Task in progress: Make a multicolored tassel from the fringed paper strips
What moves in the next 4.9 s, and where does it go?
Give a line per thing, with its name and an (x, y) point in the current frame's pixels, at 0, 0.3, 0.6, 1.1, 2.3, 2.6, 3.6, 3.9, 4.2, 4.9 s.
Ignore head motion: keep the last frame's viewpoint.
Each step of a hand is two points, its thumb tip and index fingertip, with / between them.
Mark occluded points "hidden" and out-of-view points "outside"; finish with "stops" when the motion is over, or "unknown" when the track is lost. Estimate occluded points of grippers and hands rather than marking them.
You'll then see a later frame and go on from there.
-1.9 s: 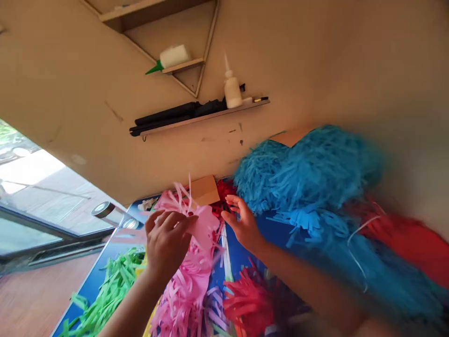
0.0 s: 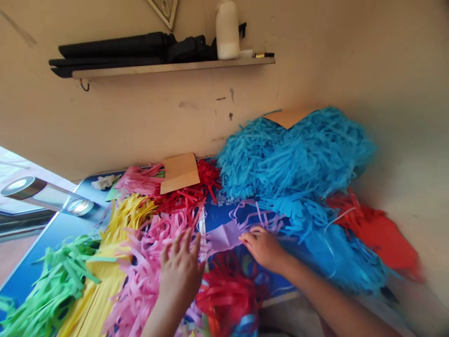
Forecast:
pink fringed paper strip: (223, 238) (230, 238) (230, 237) (228, 241) (232, 239) (230, 238) (230, 235) (229, 234) (227, 235) (232, 233)
left hand: (198, 257)/(201, 234) (227, 253)/(235, 248) (221, 245)/(221, 251) (217, 241)/(214, 250) (219, 248)/(225, 243) (218, 247)/(223, 247) (217, 239)/(222, 240) (222, 240)/(223, 239) (214, 240)/(222, 239) (217, 239)/(218, 241)
right hand: (245, 242)/(240, 243) (246, 253)/(239, 250) (245, 236)/(244, 237) (240, 230)/(240, 233) (245, 239)/(243, 240) (240, 241)/(242, 244) (241, 235)/(240, 233) (238, 232)/(241, 234) (235, 234)/(236, 233) (243, 226)/(247, 227)

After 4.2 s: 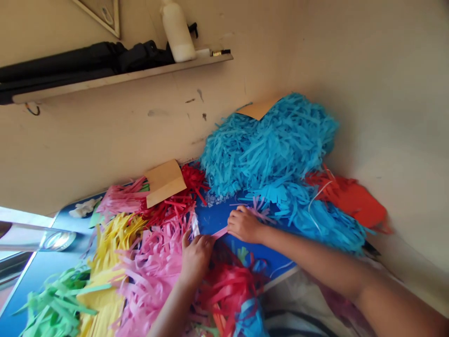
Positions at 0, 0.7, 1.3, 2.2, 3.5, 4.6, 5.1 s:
pink fringed paper strip: (220, 233) (225, 230) (224, 232) (223, 232) (220, 231) (204, 237) (198, 255)
left hand: (208, 242)/(216, 239) (211, 239)/(213, 242) (213, 240)/(215, 240) (219, 235)/(223, 235) (212, 234)/(213, 237) (201, 240)/(203, 239) (186, 255)/(187, 249)
right hand: (228, 231)/(230, 230) (235, 221)/(239, 221) (236, 220)/(238, 219) (226, 228)/(228, 230) (229, 223)/(232, 224) (202, 240)/(209, 239) (199, 234)/(202, 234)

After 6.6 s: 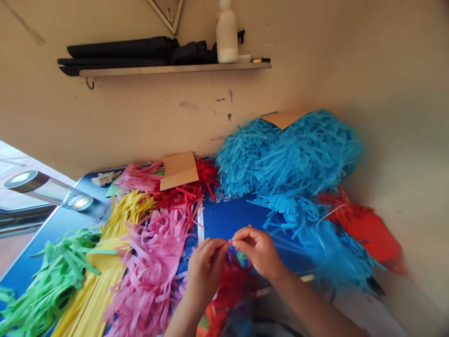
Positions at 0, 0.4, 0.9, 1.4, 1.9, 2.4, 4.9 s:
pink fringed paper strip: (229, 243) (231, 245) (232, 249) (232, 249) (233, 251) (236, 252) hidden
left hand: (226, 245)/(229, 248) (226, 245)/(230, 248) (228, 248)/(233, 252) (227, 248)/(231, 251) (230, 251)/(233, 255) (230, 252)/(234, 256) unknown
right hand: (233, 241)/(234, 243) (234, 242)/(235, 246) (235, 244)/(237, 248) (234, 247)/(233, 242) (236, 248)/(234, 248) (240, 250)/(236, 247) (360, 198)/(357, 202)

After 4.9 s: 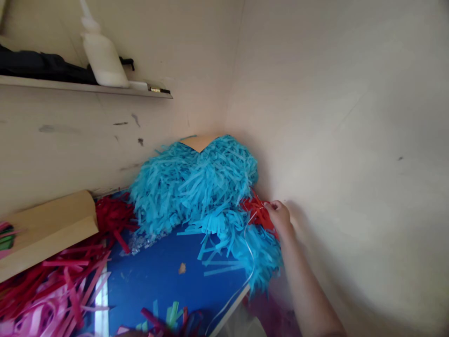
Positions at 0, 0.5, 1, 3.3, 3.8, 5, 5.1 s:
white string: (248, 239) (247, 234) (229, 226) (213, 309) hidden hidden hidden
right hand: (266, 201)/(266, 203) (261, 195)/(263, 196) (226, 231)/(221, 241) unknown

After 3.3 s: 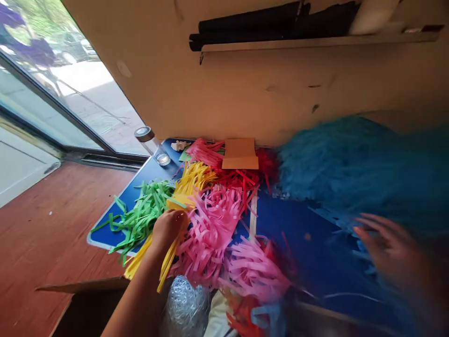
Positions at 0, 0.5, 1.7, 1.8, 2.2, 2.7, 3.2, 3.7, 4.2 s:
stack of yellow fringed paper: (177, 208) (176, 213) (166, 212) (165, 212) (164, 213) (168, 206) (170, 206) (171, 205) (207, 195)
left hand: (185, 216)/(188, 218) (183, 216)/(180, 221) (176, 215)/(176, 217) (176, 216)/(176, 217) (176, 214)/(175, 217) (188, 215)/(185, 215) (188, 216)/(186, 216) (185, 214)/(184, 217) (175, 211)/(176, 209)

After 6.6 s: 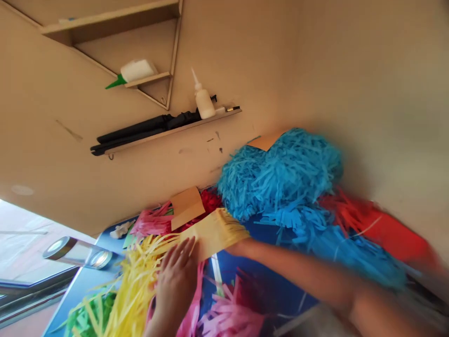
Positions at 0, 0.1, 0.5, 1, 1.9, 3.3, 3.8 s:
yellow fringed paper strip: (208, 235) (227, 236) (236, 248) (237, 255) (243, 248) (237, 246) (234, 246)
left hand: (190, 258)/(199, 243) (209, 261)/(218, 246) (234, 270)/(241, 254) (222, 258)/(226, 261) (227, 253)/(230, 251) (224, 249)/(222, 258) (228, 255)/(230, 251)

